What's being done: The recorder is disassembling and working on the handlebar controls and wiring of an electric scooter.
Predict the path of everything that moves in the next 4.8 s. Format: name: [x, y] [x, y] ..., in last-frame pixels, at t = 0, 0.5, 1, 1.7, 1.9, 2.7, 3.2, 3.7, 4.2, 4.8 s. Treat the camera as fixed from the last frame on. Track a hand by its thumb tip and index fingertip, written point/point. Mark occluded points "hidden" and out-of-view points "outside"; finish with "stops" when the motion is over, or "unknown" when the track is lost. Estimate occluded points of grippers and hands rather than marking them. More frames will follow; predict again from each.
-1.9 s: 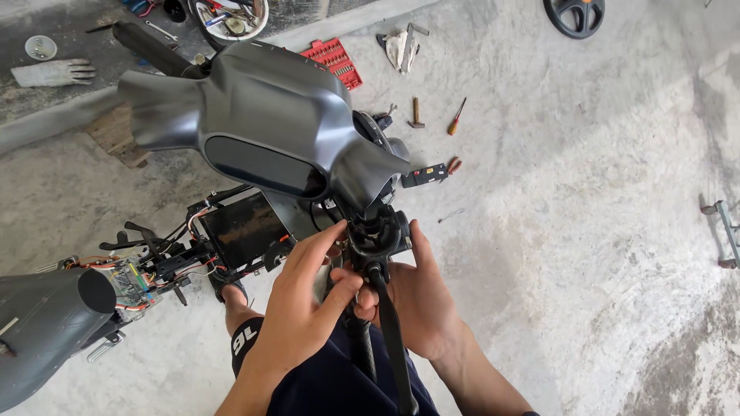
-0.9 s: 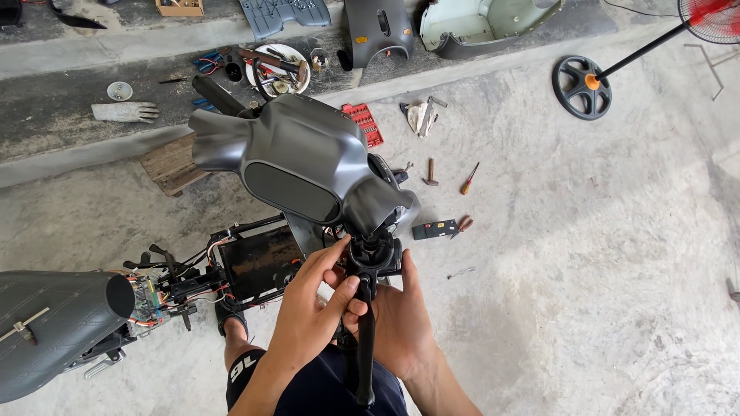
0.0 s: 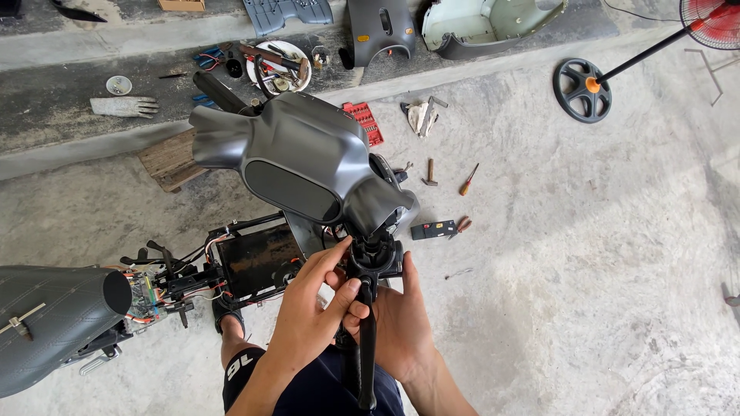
black brake lever with master cylinder: [372, 267] [371, 267] [371, 272] [357, 264] [343, 218] [379, 295] [375, 318] [367, 287] [359, 289] [336, 275]
left hand: [357, 283]/[350, 234] [357, 285]/[350, 236] [356, 288]/[348, 240] [352, 330]/[343, 279] [347, 320]/[344, 273] [364, 359]/[362, 345] [368, 371]/[372, 360] [364, 357]/[372, 341] [331, 362]/[345, 353] [299, 343]/[272, 344]
right hand: [411, 255]/[341, 270] [412, 256]/[339, 269] [411, 257]/[339, 270] [412, 274]/[352, 296] [419, 272]/[358, 296] [437, 391]/[419, 366] [414, 399]/[417, 382] [423, 379]/[408, 352] [435, 372]/[407, 348] [417, 313]/[400, 299]

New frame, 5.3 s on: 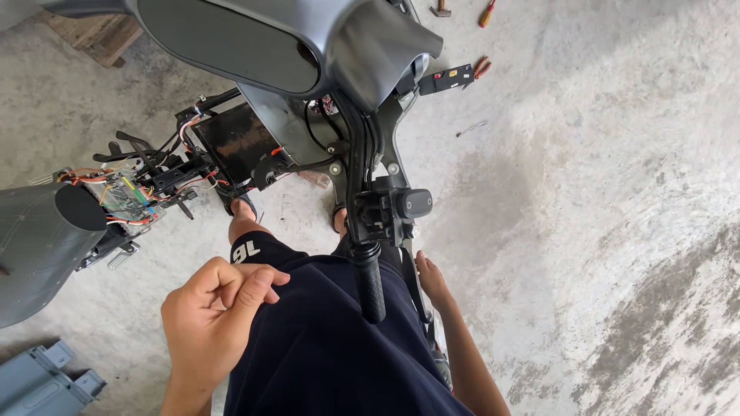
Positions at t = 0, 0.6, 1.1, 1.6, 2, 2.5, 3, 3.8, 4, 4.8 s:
black brake lever with master cylinder: [394, 215] [394, 215] [394, 215] [394, 215] [394, 215] [394, 215] [394, 215] [223, 126] [193, 88] [264, 107]
left hand: [266, 273]/[237, 305] [178, 195]/[117, 196] [153, 151]/[97, 139] [127, 133]/[80, 128] [119, 115]/[73, 116] [122, 119]/[78, 119] [119, 130]/[74, 130] [350, 167]/[340, 110] [338, 132]/[325, 85] [362, 128]/[349, 79]
right hand: [422, 252]/[413, 260] [324, 301]/[311, 301] [243, 326]/[232, 324] [274, 284]/[264, 285] [267, 283]/[257, 286] [264, 283]/[254, 286] [364, 288]/[354, 268] [452, 234]/[420, 209] [407, 225]/[395, 209] [389, 204]/[360, 191]

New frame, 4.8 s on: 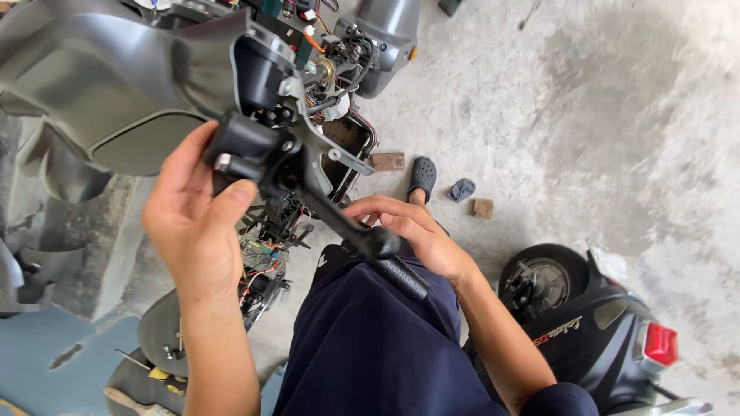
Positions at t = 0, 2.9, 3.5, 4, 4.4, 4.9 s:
black brake lever with master cylinder: [268, 159] hidden hidden hidden hidden [234, 189]
right hand: [379, 221]/[345, 218] [383, 248]/[356, 260] [381, 227]/[377, 261] [393, 278]/[367, 281] [386, 269]/[357, 279] [386, 235]/[357, 206]

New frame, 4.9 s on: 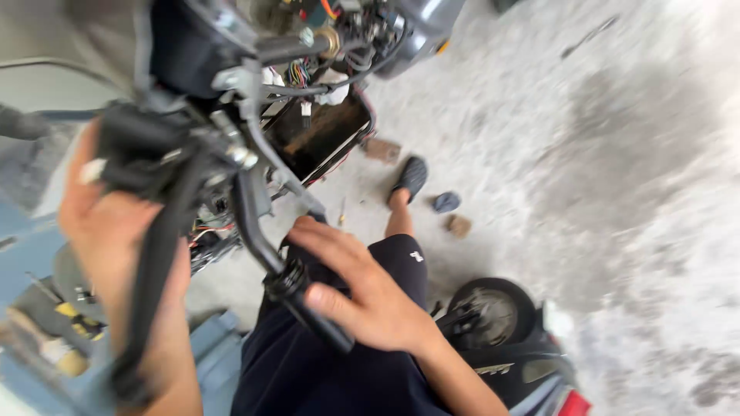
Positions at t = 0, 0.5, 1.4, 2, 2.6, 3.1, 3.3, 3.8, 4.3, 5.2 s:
black brake lever with master cylinder: [162, 168] [262, 92] [341, 45] stops
left hand: [137, 199]/[107, 141] [128, 117]/[85, 4] unknown
right hand: [308, 298]/[296, 246] [420, 165]/[398, 197] [251, 323]/[340, 244] unknown

